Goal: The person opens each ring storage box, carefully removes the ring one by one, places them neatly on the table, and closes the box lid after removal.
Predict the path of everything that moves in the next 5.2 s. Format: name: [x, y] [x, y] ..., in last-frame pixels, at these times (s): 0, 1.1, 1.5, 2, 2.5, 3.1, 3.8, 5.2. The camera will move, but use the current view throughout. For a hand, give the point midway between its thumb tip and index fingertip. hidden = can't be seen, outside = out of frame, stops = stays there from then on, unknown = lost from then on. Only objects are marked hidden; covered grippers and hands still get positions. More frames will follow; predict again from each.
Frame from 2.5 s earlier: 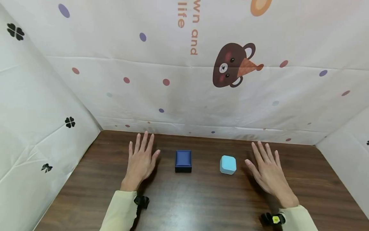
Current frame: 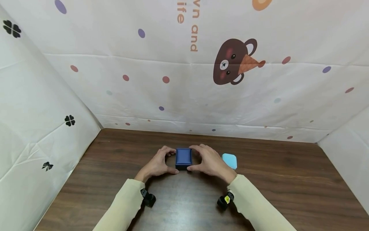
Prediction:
gold ring: hidden [184, 161] [184, 161] [184, 161] [184, 161] [184, 161] [185, 160] [182, 184]
right hand: [189, 159] [189, 150] [189, 147] [191, 146] [190, 161] [186, 161] [185, 162] [183, 184]

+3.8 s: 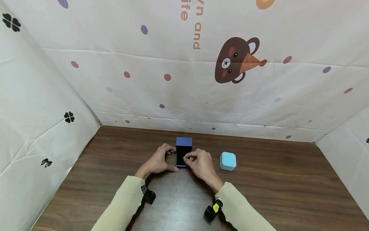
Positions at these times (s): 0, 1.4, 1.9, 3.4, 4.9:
gold ring: [184, 158] [182, 182] stops
right hand: [185, 160] [183, 182] [183, 182] [194, 142] [191, 149]

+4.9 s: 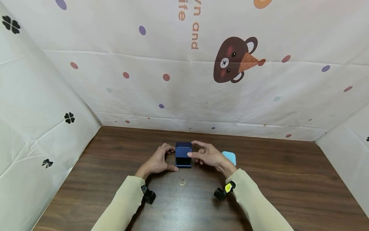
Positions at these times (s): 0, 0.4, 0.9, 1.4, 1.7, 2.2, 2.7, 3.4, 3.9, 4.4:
left hand: [179, 161] [179, 161] [179, 161] [179, 161] [178, 158] [212, 155] [230, 160] [230, 159] [229, 152] [228, 149]
right hand: [190, 149] [191, 152] [191, 157] [198, 156] [226, 155] [238, 166] [234, 165] stops

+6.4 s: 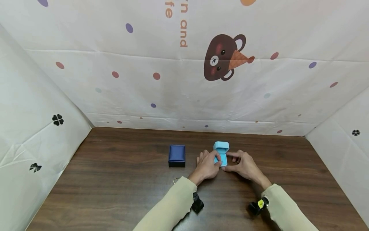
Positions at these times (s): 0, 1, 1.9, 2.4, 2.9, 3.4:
thin silver ring: [221, 162] [221, 176] [224, 183] stops
left hand: [223, 164] [222, 178] [223, 178] [216, 145] [218, 146] [220, 152]

